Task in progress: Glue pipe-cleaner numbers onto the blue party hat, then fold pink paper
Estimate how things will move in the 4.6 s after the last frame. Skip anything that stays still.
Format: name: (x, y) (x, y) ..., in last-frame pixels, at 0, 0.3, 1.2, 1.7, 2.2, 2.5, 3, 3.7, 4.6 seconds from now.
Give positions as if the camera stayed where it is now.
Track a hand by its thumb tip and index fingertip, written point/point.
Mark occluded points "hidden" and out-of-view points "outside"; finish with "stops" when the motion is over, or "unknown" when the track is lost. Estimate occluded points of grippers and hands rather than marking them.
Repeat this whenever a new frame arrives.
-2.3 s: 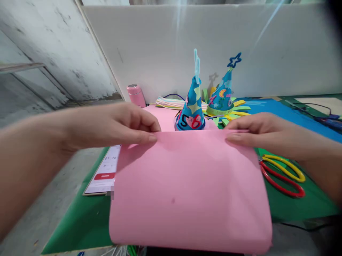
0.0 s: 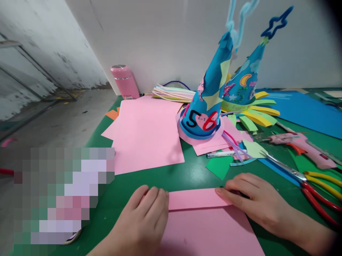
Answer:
pink paper sheet: (206, 231) (208, 229) (202, 238) (201, 248) outside outside outside outside outside
left hand: (159, 213)/(171, 203) (160, 211)/(171, 209) (147, 222)/(159, 215) (152, 200)/(151, 209) (169, 191)/(166, 198) (164, 197)/(165, 204) (167, 239)/(175, 223) (160, 248)/(172, 231) (158, 244)/(167, 237)
right hand: (233, 201)/(217, 193) (234, 202)/(218, 195) (240, 208)/(220, 200) (227, 188)/(218, 179) (208, 188)/(203, 185) (212, 194)/(205, 191) (229, 222)/(211, 211) (233, 229)/(214, 219) (234, 227)/(215, 219)

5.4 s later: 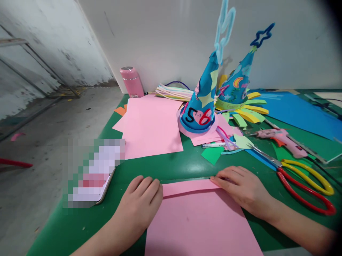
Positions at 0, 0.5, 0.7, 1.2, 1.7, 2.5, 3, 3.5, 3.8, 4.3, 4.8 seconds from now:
pink paper sheet: (199, 224) (201, 225) (206, 225) (203, 227) (202, 224) (201, 221) (202, 222) (202, 221) (202, 221) (199, 225) (191, 227)
left hand: (154, 194)/(163, 191) (166, 195)/(172, 185) (185, 198)/(191, 185) (193, 212)/(193, 194) (196, 230)/(192, 196) (195, 232)/(191, 196) (194, 230)/(190, 194) (194, 229)/(191, 194) (196, 230)/(191, 194) (197, 233)/(192, 195) (189, 234)/(185, 199)
right hand: (222, 184)/(212, 180) (226, 189)/(214, 184) (226, 190)/(214, 184) (218, 199)/(205, 193) (220, 200)/(204, 196) (216, 201)/(205, 195) (217, 198)/(205, 193) (231, 202)/(217, 192) (239, 206)/(226, 190) (209, 217)/(197, 201) (202, 218)/(188, 200)

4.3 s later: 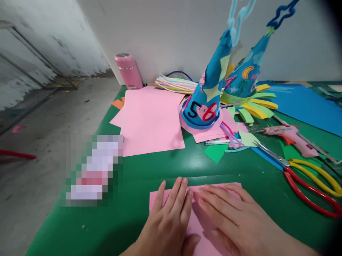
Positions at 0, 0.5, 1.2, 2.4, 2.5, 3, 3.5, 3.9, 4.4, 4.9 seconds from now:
pink paper sheet: (200, 228) (192, 229) (191, 234) (204, 255) outside (209, 255) outside (201, 252) (208, 242) (208, 233)
left hand: (198, 234)/(193, 194) (190, 235)/(186, 199) (177, 195)/(168, 203) (182, 217)/(182, 231) (183, 213)/(180, 233) (179, 217)/(175, 227) (197, 211)/(186, 232) (194, 204)/(184, 218) (166, 195)/(158, 204) (148, 179)/(141, 189)
right hand: (212, 221)/(199, 203) (204, 220)/(190, 201) (206, 224)/(191, 206) (214, 214)/(213, 225) (214, 211)/(217, 225) (214, 208)/(211, 217) (208, 205)/(203, 211) (207, 200)/(209, 211) (212, 193)/(219, 204) (216, 190)/(224, 203)

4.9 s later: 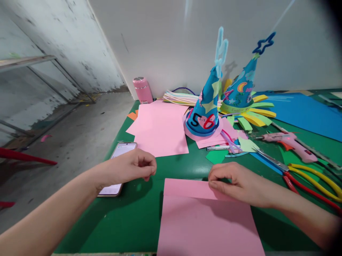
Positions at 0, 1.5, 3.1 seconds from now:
pink paper sheet: (207, 219) (195, 211) (208, 217)
left hand: (160, 172)/(154, 180) (189, 182)/(172, 181) unknown
right hand: (214, 185)/(221, 195) (235, 178)/(242, 188) (221, 182)/(222, 191)

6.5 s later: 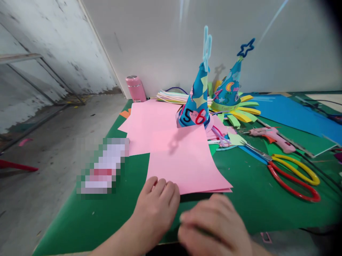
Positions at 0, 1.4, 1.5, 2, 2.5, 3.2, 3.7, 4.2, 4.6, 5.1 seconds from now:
left hand: (173, 195)/(177, 191) (175, 188)/(165, 196) (175, 188)/(166, 194) (174, 183)/(165, 187) (173, 187)/(163, 191) (173, 186)/(163, 187) (177, 194)/(187, 192) (192, 204)/(201, 190) (192, 205)/(200, 188) (193, 219)/(203, 193)
right hand: (186, 246)/(173, 243) (208, 185)/(202, 184) (208, 185)/(202, 181) (208, 184)/(202, 175) (208, 184)/(208, 181) (208, 184)/(208, 182) (208, 184)/(209, 181) (217, 179)/(211, 172) (215, 177)/(210, 166) (217, 184)/(210, 171)

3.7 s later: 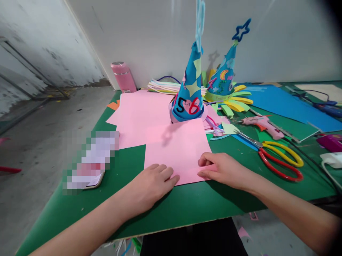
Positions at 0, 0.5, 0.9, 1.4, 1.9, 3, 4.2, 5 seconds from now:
left hand: (170, 185)/(180, 182) (185, 193)/(194, 179) (185, 194)/(193, 177) (187, 207)/(197, 181) (188, 210)/(198, 180) (189, 220)/(200, 182) (186, 223)/(198, 185) (145, 222)/(153, 194)
right hand: (201, 173)/(202, 169) (210, 167)/(204, 161) (208, 166)/(203, 155) (210, 172)/(204, 160) (210, 172)/(205, 160) (216, 168)/(214, 158) (204, 215)/(194, 186) (205, 215)/(195, 188)

